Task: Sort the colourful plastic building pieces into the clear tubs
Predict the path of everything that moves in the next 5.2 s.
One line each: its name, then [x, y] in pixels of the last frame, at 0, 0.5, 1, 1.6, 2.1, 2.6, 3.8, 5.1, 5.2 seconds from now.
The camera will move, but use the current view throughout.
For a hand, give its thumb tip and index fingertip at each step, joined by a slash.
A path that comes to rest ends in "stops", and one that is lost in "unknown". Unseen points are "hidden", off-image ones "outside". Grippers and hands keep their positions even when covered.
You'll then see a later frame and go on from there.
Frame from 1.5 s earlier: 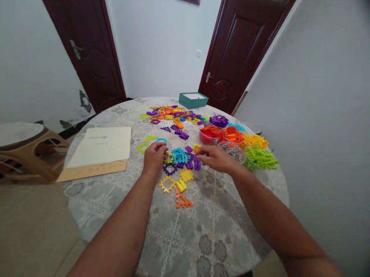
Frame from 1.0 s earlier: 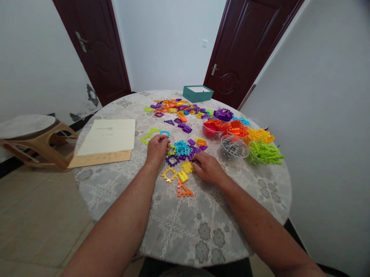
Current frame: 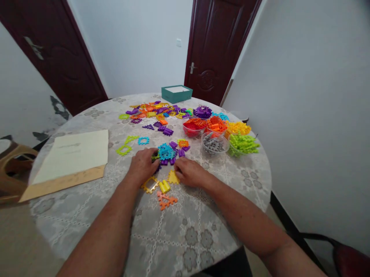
solid yellow square piece: [173, 177] [174, 171] [178, 160] [178, 158] [175, 157] [178, 152] hidden hidden hidden
lime green toothed square frame: [155, 158] [153, 152] [127, 150] [140, 149] [145, 148] [143, 151] [146, 150] [148, 153] [149, 152]
left hand: [159, 160]/[160, 152] [157, 153]/[156, 153] [128, 142]/[127, 142] [144, 153]/[138, 139] [149, 150]/[144, 141] [148, 154]/[144, 141] [149, 152]/[146, 144] [148, 156]/[149, 147] [149, 156]/[150, 146]
right hand: [178, 172]/[176, 171] [180, 169]/[174, 166] [185, 160]/[182, 156] [185, 158]/[180, 151] [181, 159]/[174, 149] [185, 157]/[178, 145] [238, 117]/[243, 117] [175, 178]/[165, 175] [178, 175]/[169, 173]

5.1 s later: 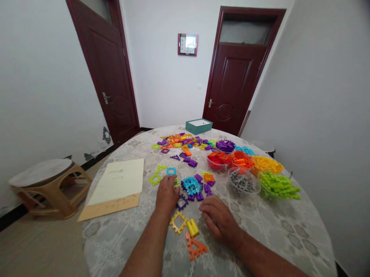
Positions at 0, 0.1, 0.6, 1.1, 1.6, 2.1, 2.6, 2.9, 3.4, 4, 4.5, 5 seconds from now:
yellow double-cylinder piece: [193, 227] [193, 227] [193, 227] [193, 227] [197, 214] [201, 206] [202, 207] [202, 207] [203, 207] [202, 207] [220, 187] [266, 152]
yellow square frame piece: [179, 222] [179, 222] [179, 222] [179, 222] [179, 222] [179, 222] [179, 222] [179, 222] [182, 221] [194, 207] [215, 187] [263, 154]
left hand: [176, 187]/[177, 177] [176, 187]/[178, 176] [178, 186]/[178, 176] [177, 189]/[178, 179] [178, 189]/[178, 180] [178, 192]/[179, 182] [177, 189]/[178, 180] [174, 201]/[175, 189] [179, 231]/[180, 218] [193, 218]/[197, 197] [203, 203]/[204, 184] [189, 194]/[187, 184]
right hand: [206, 216]/[198, 212] [208, 213]/[200, 210] [211, 207]/[206, 205] [196, 236]/[189, 224] [200, 224]/[191, 209] [204, 216]/[198, 201] [204, 215]/[198, 201] [204, 215]/[197, 201] [204, 214]/[199, 207] [203, 211]/[195, 202] [222, 191]/[219, 182] [268, 154]/[267, 150]

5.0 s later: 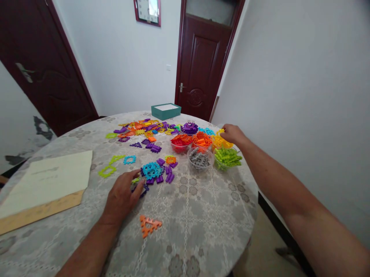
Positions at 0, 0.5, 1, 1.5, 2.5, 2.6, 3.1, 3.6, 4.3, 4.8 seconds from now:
lime green toothed square frame: [136, 179] [136, 179] [136, 179] [136, 179] [136, 179] [136, 179] [142, 184] [151, 188] [146, 191] [146, 191]
bunch of light blue pieces: [151, 170] [151, 170] [151, 170] [151, 170] [151, 170] [151, 170] [151, 170] [151, 170] [152, 170] [157, 176]
left hand: [144, 182]/[142, 172] [142, 181]/[139, 173] [141, 181]/[139, 175] [142, 181]/[140, 177] [124, 182]/[126, 172] [123, 183]/[122, 172] [142, 188]/[142, 181] [149, 181]/[147, 169] [144, 174]/[145, 171] [162, 183]/[161, 185]
right hand: [222, 134]/[222, 131] [219, 138]/[221, 139] [218, 138]/[219, 141] [220, 133]/[222, 135] [176, 185]/[171, 183] [158, 213]/[152, 202] [156, 207]/[155, 205] [166, 190]/[164, 187] [166, 189]/[162, 187] [166, 181]/[166, 174]

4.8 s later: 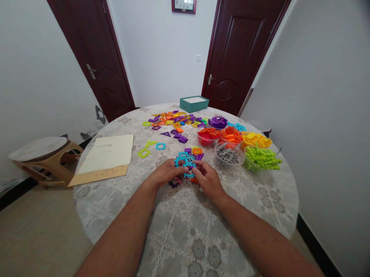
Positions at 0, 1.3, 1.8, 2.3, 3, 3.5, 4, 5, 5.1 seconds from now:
bunch of light blue pieces: [185, 162] [195, 166] [194, 169] [194, 164] [191, 169] [207, 152] [242, 116] [237, 125] hidden
left hand: [190, 170]/[188, 172] [181, 162]/[183, 157] [174, 154]/[173, 155] [188, 161]/[186, 166] [195, 170]/[196, 169] [167, 155]/[168, 153] [168, 157]/[168, 157] [169, 158]/[171, 159] [170, 159]/[172, 159]
right hand: [193, 169]/[193, 163] [198, 168]/[197, 167] [196, 169]/[194, 167] [201, 164]/[198, 163] [194, 171]/[191, 166] [211, 154]/[209, 149] [244, 116]/[245, 114] [238, 113]/[237, 112] [228, 117]/[226, 115]

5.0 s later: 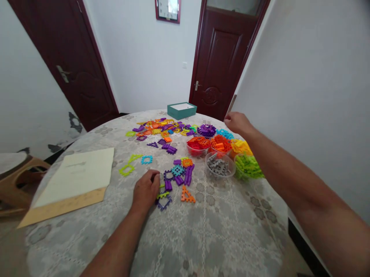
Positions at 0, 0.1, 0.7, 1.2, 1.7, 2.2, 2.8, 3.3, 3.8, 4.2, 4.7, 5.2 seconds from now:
light blue perforated square piece: [177, 170] [177, 170] [177, 170] [177, 170] [179, 172] [181, 171] [182, 170] [173, 176] [169, 179] [168, 178] [174, 170] [233, 124]
light blue square frame piece: [147, 160] [147, 160] [147, 160] [147, 160] [147, 160] [147, 160] [147, 162] [172, 177] [169, 180] [167, 178] [173, 171] [232, 125]
left hand: [157, 175]/[159, 175] [157, 176]/[159, 175] [163, 179]/[164, 176] [159, 182]/[166, 176] [167, 183]/[167, 180] [148, 173]/[150, 165] [150, 166]/[151, 166] [170, 174]/[170, 176] [169, 176]/[168, 177] [172, 179]/[168, 174] [151, 173]/[152, 170] [153, 173]/[154, 172]
right hand: [226, 123]/[225, 121] [217, 128]/[214, 125] [183, 203]/[176, 196] [184, 175]/[179, 172] [185, 177]/[182, 176] [188, 169]/[184, 165] [190, 167]/[184, 164] [180, 171]/[173, 168] [174, 175]/[170, 173] [174, 178]/[173, 174] [183, 170]/[180, 166] [238, 125]/[237, 124]

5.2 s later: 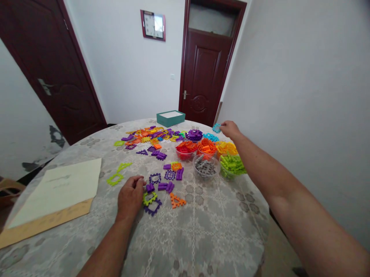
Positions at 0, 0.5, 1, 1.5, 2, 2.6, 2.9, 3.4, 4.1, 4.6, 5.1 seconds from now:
lime green square frame piece: [115, 178] [115, 178] [115, 178] hidden hidden [132, 174] [137, 179] [131, 180] [157, 197] [172, 181] [161, 191]
lime green triangle piece: [123, 167] [123, 167] [123, 167] [123, 167] [123, 167] [133, 172] [137, 177] [135, 181] [156, 187] [148, 181] [160, 195]
left hand: [142, 179]/[143, 179] [144, 180]/[145, 180] [145, 181]/[147, 180] [119, 184]/[119, 174] [126, 183]/[126, 176] [137, 173]/[132, 169] [139, 180]/[136, 175] [140, 177]/[135, 177] [154, 189]/[156, 182] [146, 183]/[142, 180] [160, 188]/[158, 186]
right hand: [221, 129]/[221, 128] [221, 135]/[222, 131] [221, 130]/[222, 131] [171, 186]/[168, 184] [169, 196]/[164, 191] [169, 194]/[165, 190] [170, 194]/[165, 190] [167, 194]/[165, 187] [162, 201]/[160, 199] [177, 184]/[178, 181] [167, 198]/[162, 200]

